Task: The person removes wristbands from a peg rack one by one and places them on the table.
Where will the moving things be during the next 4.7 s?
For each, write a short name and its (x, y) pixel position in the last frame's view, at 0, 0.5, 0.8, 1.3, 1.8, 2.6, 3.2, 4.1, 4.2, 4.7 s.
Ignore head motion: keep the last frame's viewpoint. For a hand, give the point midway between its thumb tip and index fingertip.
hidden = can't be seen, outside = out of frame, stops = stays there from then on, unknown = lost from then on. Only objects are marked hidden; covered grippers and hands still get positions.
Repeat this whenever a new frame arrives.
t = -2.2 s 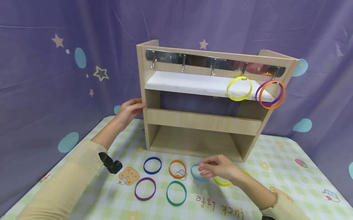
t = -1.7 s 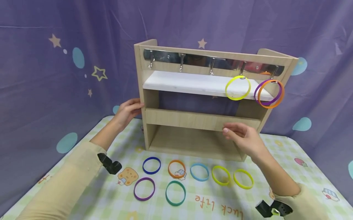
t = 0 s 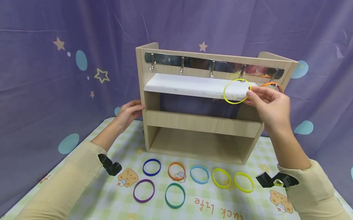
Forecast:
yellow wristband: (237, 91) (239, 87) (241, 86) (236, 106) (228, 124) (208, 161) (199, 194) (199, 202) stops
right hand: (243, 91) (245, 87) (248, 86) (244, 104) (234, 122) (211, 156) (202, 187) (214, 167) (221, 157) (259, 125)

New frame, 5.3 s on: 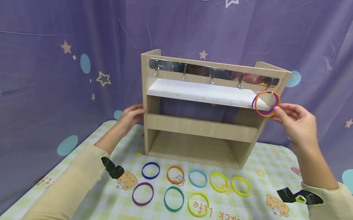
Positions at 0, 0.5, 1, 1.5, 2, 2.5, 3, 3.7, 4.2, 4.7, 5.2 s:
orange wristband: (268, 104) (269, 102) (270, 100) (265, 112) (257, 133) (242, 154) (229, 176) (225, 205) stops
right hand: (272, 108) (275, 105) (276, 102) (273, 111) (263, 130) (246, 151) (231, 169) (224, 195) (227, 196) (233, 183) (243, 167)

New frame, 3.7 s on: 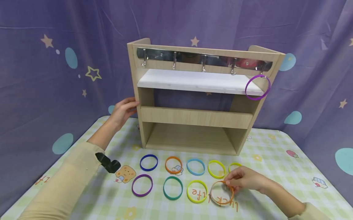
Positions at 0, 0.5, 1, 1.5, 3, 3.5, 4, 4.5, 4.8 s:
right hand: (221, 183) (224, 184) (229, 171) (238, 155) (265, 111) (271, 99) (264, 92) (263, 87) (264, 87)

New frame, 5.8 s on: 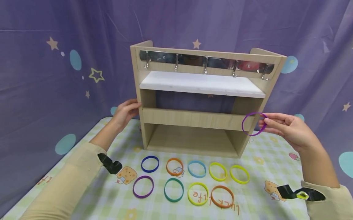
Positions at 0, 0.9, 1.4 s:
purple wristband: (254, 123) (247, 153) (248, 175)
right hand: (259, 121) (250, 148) (247, 166)

